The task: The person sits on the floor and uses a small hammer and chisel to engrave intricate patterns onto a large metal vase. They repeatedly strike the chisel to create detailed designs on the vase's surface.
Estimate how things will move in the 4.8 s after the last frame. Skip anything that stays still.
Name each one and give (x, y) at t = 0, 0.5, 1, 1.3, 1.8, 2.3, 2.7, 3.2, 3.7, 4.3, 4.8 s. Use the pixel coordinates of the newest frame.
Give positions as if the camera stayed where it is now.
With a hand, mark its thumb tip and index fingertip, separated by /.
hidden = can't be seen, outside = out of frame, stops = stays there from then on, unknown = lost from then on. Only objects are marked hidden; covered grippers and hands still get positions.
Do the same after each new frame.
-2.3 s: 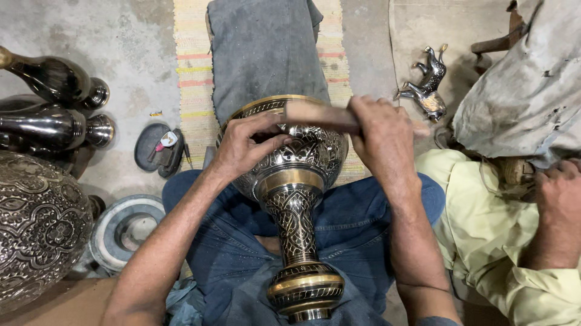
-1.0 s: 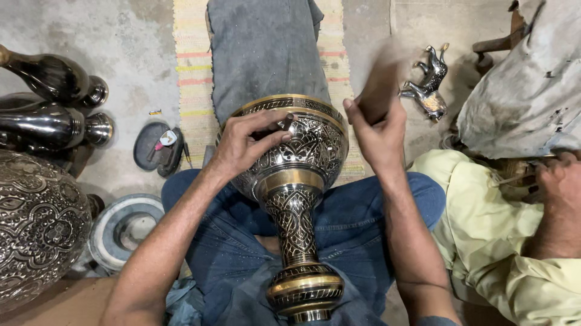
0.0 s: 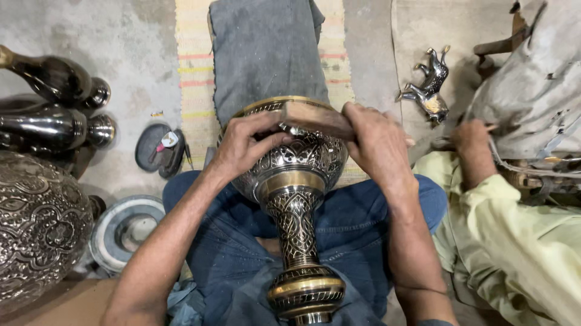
wooden striking stick (mallet): (334, 123) (331, 121) (333, 122) (343, 105) (345, 102) (334, 125) (329, 125) (343, 116) (329, 129) (331, 129) (339, 128)
right hand: (348, 137)/(350, 118) (349, 140)/(347, 120) (347, 130)/(350, 115) (346, 127)/(355, 110) (345, 133)/(352, 116) (350, 134)/(350, 120) (352, 140)/(349, 123) (344, 139)/(354, 119) (346, 148)/(348, 128) (345, 145)/(345, 126) (353, 138)/(356, 121)

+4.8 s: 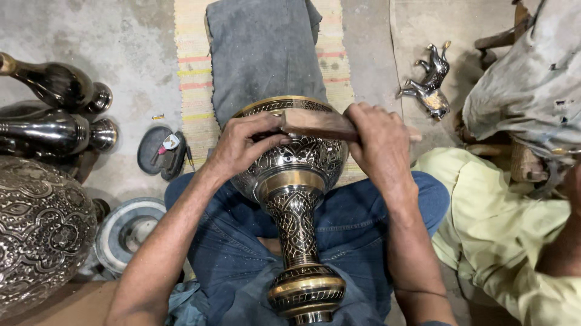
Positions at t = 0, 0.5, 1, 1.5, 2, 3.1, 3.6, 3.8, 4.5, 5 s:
wooden striking stick (mallet): (336, 126) (338, 117) (345, 90) (343, 82) (349, 101) (347, 101) (350, 75) (346, 90) (345, 99) (343, 92)
small metal chisel: (282, 129) (292, 123) (287, 126) (290, 125) (288, 133) (289, 129) (292, 125) (294, 124) (294, 126) (297, 123)
left hand: (284, 141)/(284, 122) (304, 133)/(297, 109) (300, 135)/(291, 121) (300, 136)/(289, 119) (301, 137)/(290, 120) (299, 135)/(292, 120) (301, 135)/(291, 119) (300, 135)/(292, 119) stops
right hand: (350, 135)/(352, 118) (350, 135)/(355, 117) (354, 97)/(355, 77) (360, 97)/(362, 80) (360, 97)/(360, 83) (357, 104)/(366, 94) (359, 94)/(365, 77) (361, 99)/(364, 82) stops

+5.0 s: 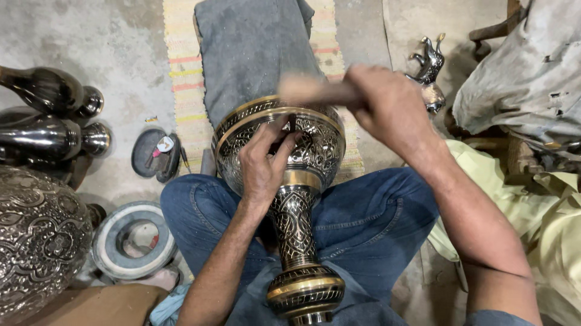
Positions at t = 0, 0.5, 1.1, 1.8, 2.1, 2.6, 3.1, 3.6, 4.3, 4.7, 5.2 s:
wooden striking stick (mallet): (336, 93) (341, 84) (339, 111) (334, 117) (347, 90) (335, 116) (339, 128) (350, 120) (358, 123) (350, 132) (378, 121)
small metal chisel: (290, 125) (292, 126) (288, 132) (289, 137) (295, 129) (294, 132) (285, 142) (299, 134) (304, 133) stops
left hand: (294, 139)/(287, 117) (295, 139)/(288, 120) (295, 140)/(295, 130) (297, 142)/(294, 129) (297, 144)/(294, 124) (297, 144)/(297, 129) (297, 144)/(300, 137) (304, 149)/(310, 127) stops
right hand: (352, 102)/(356, 86) (351, 106)/(359, 87) (353, 112)/(352, 102) (348, 121)/(348, 106) (345, 113)/(363, 106) (355, 129)/(356, 113) (356, 138)/(357, 120) (364, 137)/(366, 121) (362, 138)/(371, 125) (360, 142)/(365, 129) (356, 131)/(370, 123)

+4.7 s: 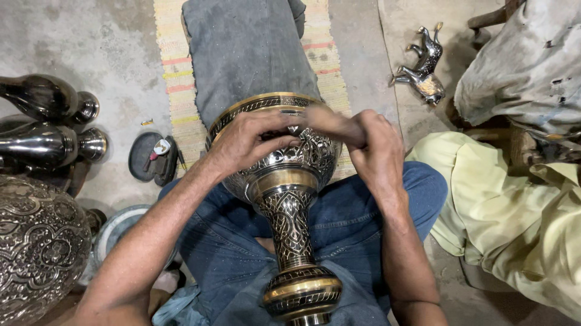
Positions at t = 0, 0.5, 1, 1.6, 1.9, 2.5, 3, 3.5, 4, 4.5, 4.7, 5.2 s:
wooden striking stick (mallet): (341, 128) (370, 115) (359, 124) (374, 122) (355, 128) (370, 128) (370, 127) (339, 138) (337, 140) (338, 141) (335, 140) (342, 132)
right hand: (352, 138)/(357, 124) (348, 126)/(362, 118) (342, 136)/(353, 133) (349, 132)/(360, 130) (342, 138)/(351, 136) (350, 133)/(360, 131) (344, 137)/(351, 137) (349, 149)/(350, 139) (350, 146)/(350, 137) (353, 144)/(354, 138) (345, 149)/(348, 140) (352, 143)/(360, 131)

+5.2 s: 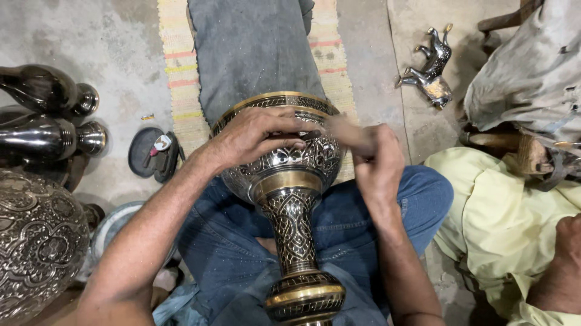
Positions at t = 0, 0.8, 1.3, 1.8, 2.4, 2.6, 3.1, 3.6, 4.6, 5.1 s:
wooden striking stick (mallet): (351, 136) (348, 132) (349, 131) (343, 101) (341, 84) (349, 81) (345, 96) (364, 80) (371, 77) (345, 98)
small metal chisel: (306, 135) (299, 134) (302, 133) (296, 111) (318, 102) (323, 105) (319, 114) (329, 107) (329, 108) (321, 116)
left hand: (298, 150)/(316, 129) (300, 148)/(304, 129) (298, 151)/(308, 126) (309, 123)/(305, 100) (323, 119)/(317, 97) (326, 123)/(323, 98) (327, 123)/(321, 107) (331, 123)/(328, 101) (328, 124)/(329, 102) (324, 129)/(323, 114)
right hand: (361, 147)/(370, 136) (368, 138)/(364, 125) (361, 146)/(368, 131) (355, 124)/(360, 101) (353, 99)/(348, 72) (358, 95)/(359, 76) (362, 100)/(361, 82) (350, 94)/(358, 85) (350, 90)/(362, 88) (358, 100)/(360, 88)

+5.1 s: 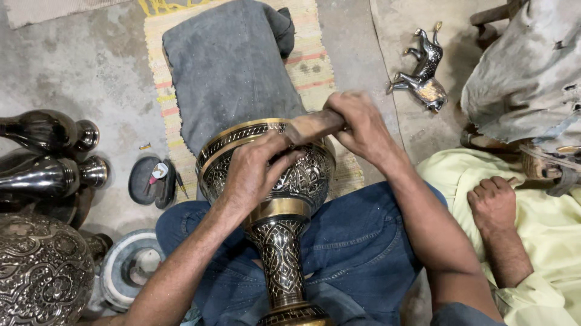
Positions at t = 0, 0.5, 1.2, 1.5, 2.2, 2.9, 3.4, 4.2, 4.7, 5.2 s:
wooden striking stick (mallet): (320, 125) (339, 107) (319, 130) (334, 109) (328, 98) (336, 112) (325, 112) (334, 110) (317, 125) (324, 105)
small metal chisel: (295, 147) (300, 143) (292, 152) (300, 146) (283, 130) (291, 137) (291, 138) (291, 138) (288, 143) (296, 130)
left hand: (298, 160)/(297, 144) (299, 157)/(301, 134) (294, 163)/(298, 152) (297, 160)/(300, 139) (284, 148)/(285, 126) (289, 154)/(290, 132) (291, 154)/(292, 127) (293, 153)/(295, 129) (292, 154)/(294, 139) (298, 147)/(296, 125)
right hand: (334, 126)/(332, 115) (325, 115)/(336, 110) (334, 121)/(328, 114) (323, 116)/(333, 112) (329, 117)/(336, 97) (334, 124)/(326, 105) (338, 117)/(334, 103) (337, 118)/(328, 109) (335, 127)/(330, 116) (337, 119)/(334, 96)

